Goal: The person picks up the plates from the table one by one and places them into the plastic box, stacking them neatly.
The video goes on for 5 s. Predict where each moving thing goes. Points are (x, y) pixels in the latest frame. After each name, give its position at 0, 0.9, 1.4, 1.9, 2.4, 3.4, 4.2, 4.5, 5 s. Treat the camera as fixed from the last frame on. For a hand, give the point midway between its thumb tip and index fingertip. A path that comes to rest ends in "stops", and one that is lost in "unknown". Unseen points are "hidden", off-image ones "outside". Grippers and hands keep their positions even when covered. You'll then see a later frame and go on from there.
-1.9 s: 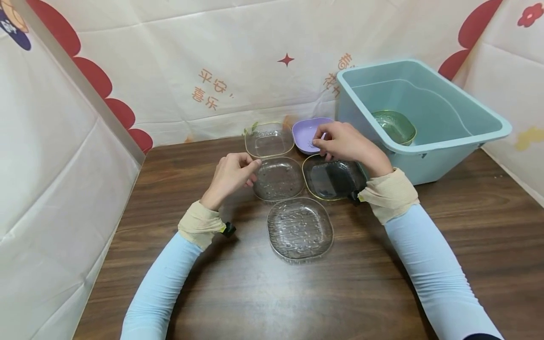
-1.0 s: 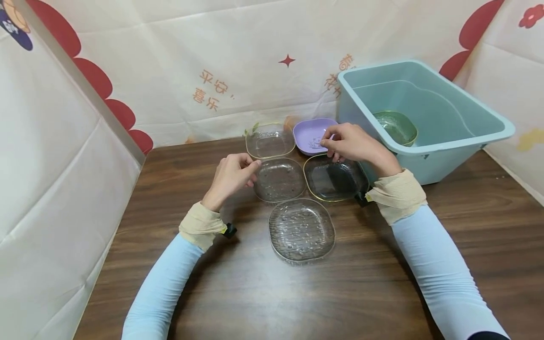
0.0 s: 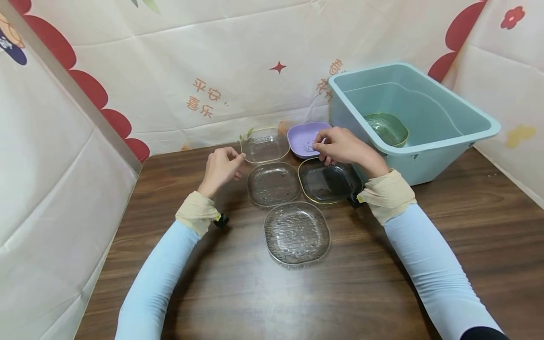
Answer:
clear gold-rimmed plate: (265, 145) (265, 146) (263, 146) (257, 142) (257, 139) (269, 164) (278, 167) (282, 168) (283, 166)
left hand: (252, 158) (252, 149) (252, 150) (244, 142) (244, 142) (255, 163) (262, 163) stops
right hand: (322, 149) (321, 151) (321, 152) (321, 153) (321, 152) (318, 150) (304, 145) stops

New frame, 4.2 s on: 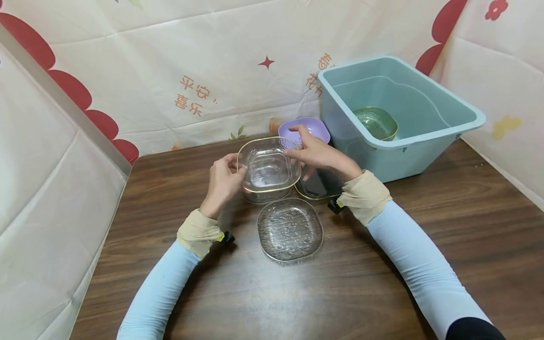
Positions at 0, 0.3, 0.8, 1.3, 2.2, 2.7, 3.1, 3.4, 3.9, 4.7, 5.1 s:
clear gold-rimmed plate: (269, 164) (273, 165) (274, 164) (275, 163) (280, 153) (286, 143) (300, 131) (315, 119) (340, 106) (362, 99) (390, 87)
right hand: (295, 141) (295, 143) (295, 145) (296, 144) (303, 132) (310, 120) (325, 107) (343, 97) (366, 88) (386, 80) (413, 65)

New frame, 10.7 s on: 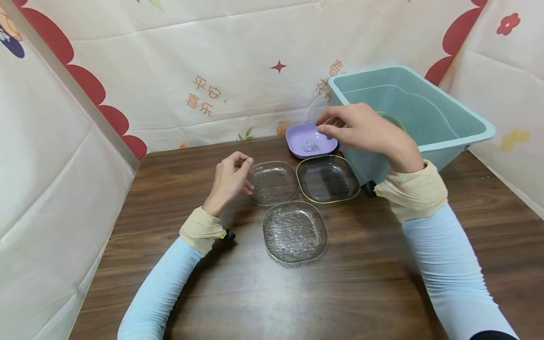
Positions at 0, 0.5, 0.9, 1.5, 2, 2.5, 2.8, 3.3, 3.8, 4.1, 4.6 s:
clear ribbed plate: (274, 182) (274, 182) (274, 182) (274, 182) (271, 184) (268, 182) (267, 180) (272, 176) (276, 175) (279, 175) (281, 174)
left hand: (262, 161) (252, 154) (247, 159) (256, 176) (257, 178) (254, 175) (253, 173) (256, 168) (259, 165) stops
right hand: (326, 129) (312, 141) (309, 142) (316, 141) (317, 140) (317, 142) (317, 142) (315, 143) (304, 149) (300, 155) (300, 158)

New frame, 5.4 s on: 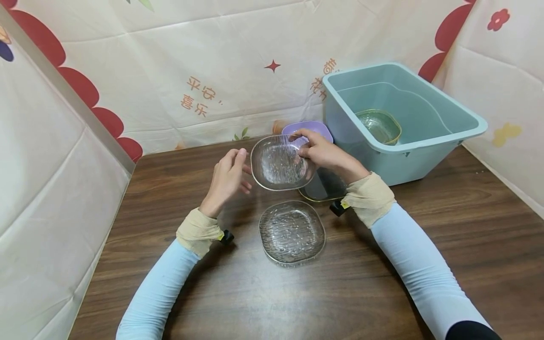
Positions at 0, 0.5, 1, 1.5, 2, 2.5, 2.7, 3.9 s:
clear ribbed plate: (283, 162) (294, 148) (312, 130) (374, 99) (388, 96) (396, 90) (402, 85) (388, 72)
left hand: (257, 152) (260, 157) (261, 160) (262, 162) stops
right hand: (303, 146) (315, 130) (337, 110) (397, 85) (414, 82) (423, 77) (430, 69) (412, 52)

